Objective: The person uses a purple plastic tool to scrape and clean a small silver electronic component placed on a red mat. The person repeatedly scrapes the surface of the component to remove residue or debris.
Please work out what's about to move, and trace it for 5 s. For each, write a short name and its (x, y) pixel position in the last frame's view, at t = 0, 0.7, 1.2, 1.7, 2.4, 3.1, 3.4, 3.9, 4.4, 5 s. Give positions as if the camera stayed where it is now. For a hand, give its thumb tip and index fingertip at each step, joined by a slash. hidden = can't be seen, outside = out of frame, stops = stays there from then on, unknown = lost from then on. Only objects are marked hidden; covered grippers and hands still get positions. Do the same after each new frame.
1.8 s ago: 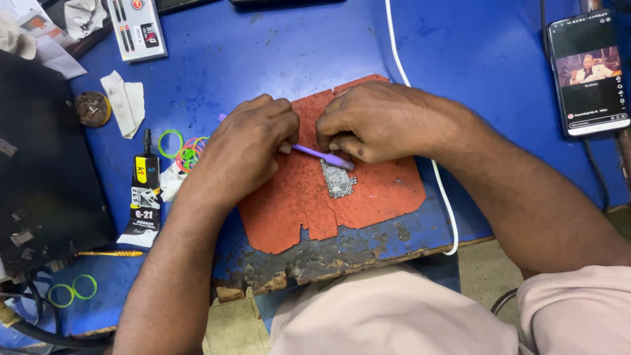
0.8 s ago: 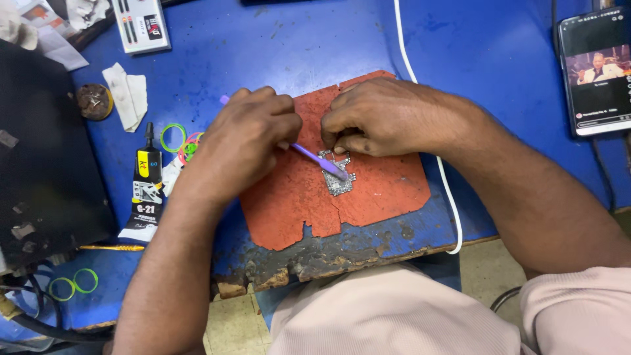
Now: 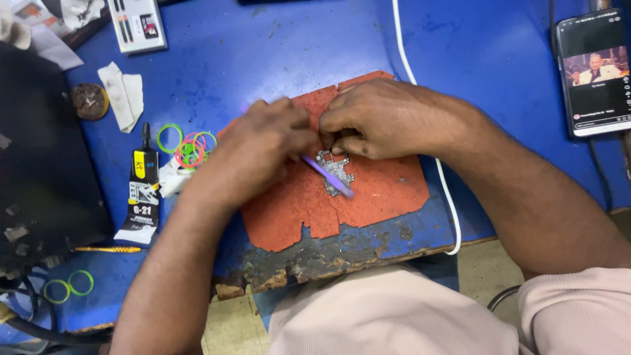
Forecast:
purple toothbrush: (310, 163) (300, 151) (318, 172) (299, 149) (299, 152) (307, 154) (308, 155) (296, 148) (308, 160) (309, 162)
left hand: (294, 161)/(311, 151) (282, 149)/(291, 143) (297, 163)/(320, 156) (282, 143)/(284, 141) (280, 150)/(288, 143) (288, 148)/(299, 146) (289, 147)/(303, 146) (275, 141)/(280, 139) (285, 154)/(301, 150) (293, 154)/(306, 152)

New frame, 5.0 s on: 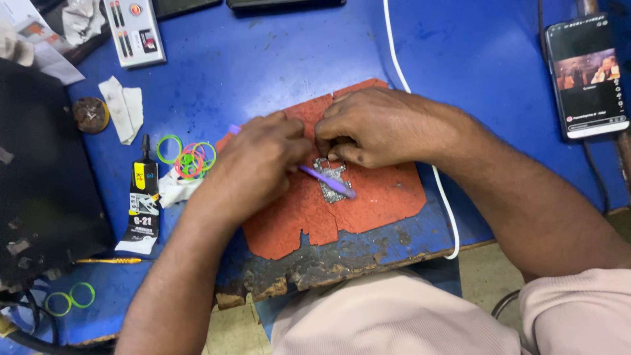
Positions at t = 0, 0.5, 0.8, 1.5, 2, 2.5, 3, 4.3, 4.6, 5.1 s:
purple toothbrush: (306, 170) (290, 153) (291, 158) (292, 159) (301, 171) (307, 176) (294, 160) (305, 167) (307, 167) (291, 155)
left hand: (290, 162)/(302, 160) (272, 146)/(274, 147) (272, 152)/(277, 151) (274, 152)/(279, 151) (288, 171)/(301, 164) (291, 170)/(304, 168) (284, 152)/(286, 150) (293, 162)/(308, 157) (294, 159)/(309, 157) (282, 148)/(290, 145)

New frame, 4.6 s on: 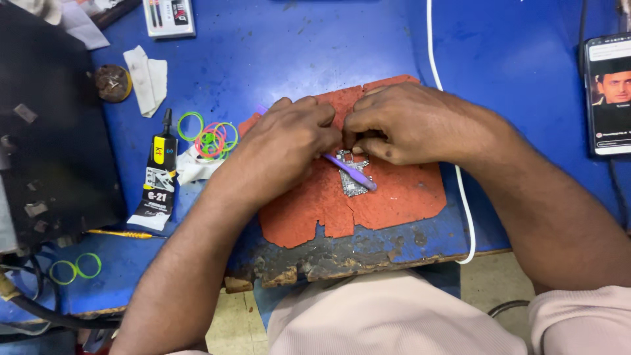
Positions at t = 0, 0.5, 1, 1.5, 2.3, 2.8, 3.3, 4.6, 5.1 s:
purple toothbrush: (330, 159) (315, 146) (324, 156) (318, 149) (324, 158) (307, 140) (308, 101) (368, 131) (372, 140)
left hand: (318, 150)/(333, 148) (306, 137)/(314, 135) (324, 146)/(332, 146) (308, 142)/(325, 139) (319, 152)/(328, 148) (289, 135)/(306, 129) (290, 103)/(301, 92) (325, 111)/(327, 104) (323, 123)/(331, 114)
right hand: (363, 150)/(354, 144) (365, 149)/(356, 144) (365, 150)/(358, 147) (365, 149)/(354, 146) (363, 153)/(355, 147) (367, 148)/(357, 147) (363, 116)/(356, 97) (377, 132)/(370, 116) (379, 146)/(368, 127)

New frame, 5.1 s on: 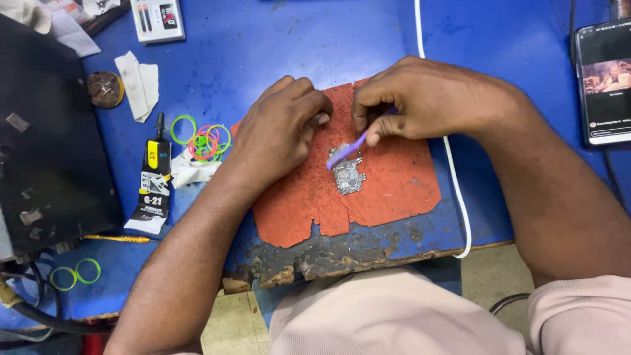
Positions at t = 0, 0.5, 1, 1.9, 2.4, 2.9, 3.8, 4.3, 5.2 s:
purple toothbrush: (364, 138) (367, 118) (367, 97) (366, 140) (358, 149) (363, 135) (353, 150) (362, 136) (360, 146)
left hand: (315, 123)/(322, 114) (313, 125)/(322, 117) (316, 126)/(322, 119) (319, 125)/(323, 116) (320, 124)/(324, 116) (321, 124)/(326, 116) (321, 128)/(325, 118) (322, 124)/(325, 116) (330, 154)/(342, 140)
right hand: (370, 144)/(359, 126) (379, 117)/(365, 107) (373, 84)/(372, 80) (363, 144)/(372, 118) (364, 157)/(367, 130) (364, 137)/(368, 109) (361, 155)/(366, 129) (365, 137)/(369, 109) (367, 149)/(370, 121)

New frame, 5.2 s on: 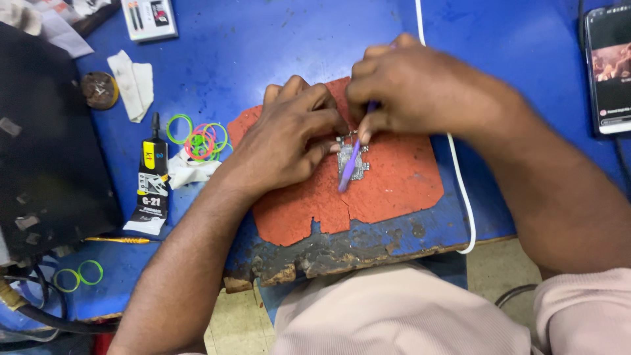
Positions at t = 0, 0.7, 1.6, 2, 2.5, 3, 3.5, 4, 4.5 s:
purple toothbrush: (360, 140) (358, 134) (358, 121) (356, 130) (372, 118) (369, 121) (371, 122) (379, 109) (357, 125)
right hand: (368, 142)/(370, 113) (368, 139)/(371, 110) (368, 121)/(365, 103) (368, 128)/(366, 111) (372, 121)/(377, 97) (373, 124)/(374, 104) (375, 125)/(376, 108) (382, 112)/(383, 93) (371, 124)/(362, 112)

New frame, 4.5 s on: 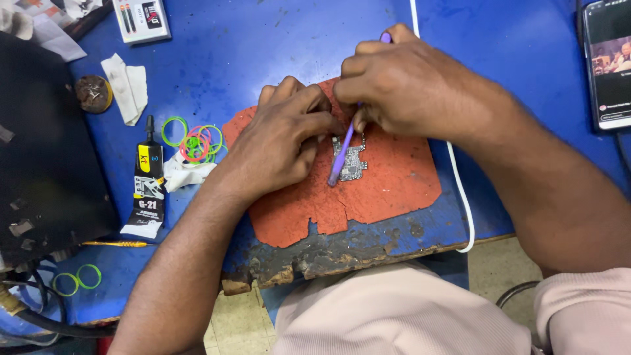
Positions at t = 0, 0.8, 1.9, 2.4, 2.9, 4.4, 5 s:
purple toothbrush: (353, 125) (362, 101) (363, 108) (365, 114) (364, 124) (380, 107) (365, 120)
right hand: (367, 124)/(358, 112) (364, 102)/(368, 85) (370, 112)/(370, 93) (371, 116)/(368, 100) (372, 124)/(370, 111) (383, 110)/(387, 90) (373, 122)/(372, 104)

